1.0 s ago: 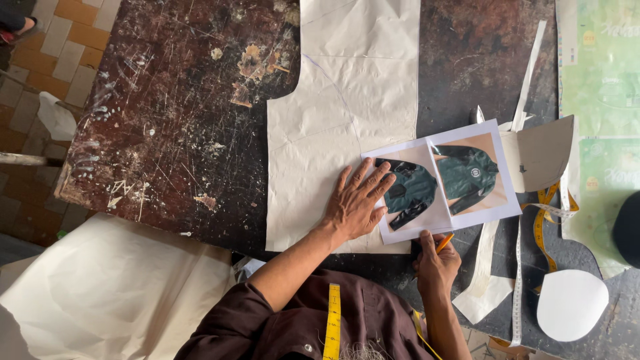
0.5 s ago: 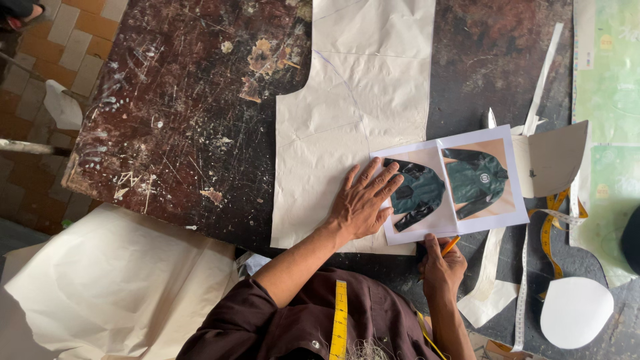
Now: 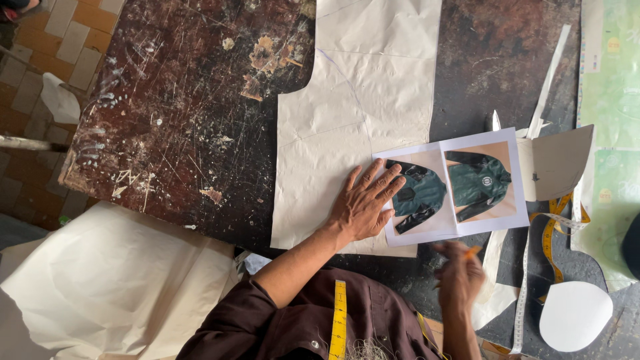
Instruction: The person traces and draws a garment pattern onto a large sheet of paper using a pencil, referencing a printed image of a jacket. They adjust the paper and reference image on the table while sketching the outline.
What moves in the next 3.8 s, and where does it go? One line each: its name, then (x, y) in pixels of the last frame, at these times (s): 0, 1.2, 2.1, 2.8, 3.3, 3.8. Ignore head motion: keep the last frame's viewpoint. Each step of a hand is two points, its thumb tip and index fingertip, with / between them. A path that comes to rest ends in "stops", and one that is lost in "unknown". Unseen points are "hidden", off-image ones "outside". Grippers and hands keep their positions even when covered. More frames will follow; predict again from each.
printed sheet with jacket photos: (450, 187) (452, 185) (456, 193) (456, 198) (511, 195) outside
orange pencil: (468, 255) (435, 146) (451, 149) (541, 204) (611, 259) outside
left hand: (390, 212)/(401, 178) (389, 214)/(401, 178) (394, 217)/(407, 181) (397, 226)/(410, 191) (355, 263)/(356, 226) (349, 258)/(348, 224)
right hand: (462, 244)/(448, 247) (419, 140)/(415, 143) (440, 144)/(442, 144) (498, 195)/(533, 195) (579, 247)/(586, 249) outside

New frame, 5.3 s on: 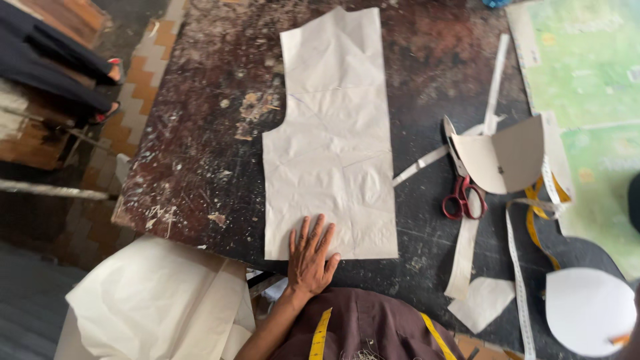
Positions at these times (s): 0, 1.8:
left hand: (337, 253)/(331, 224) (244, 293)/(230, 284)

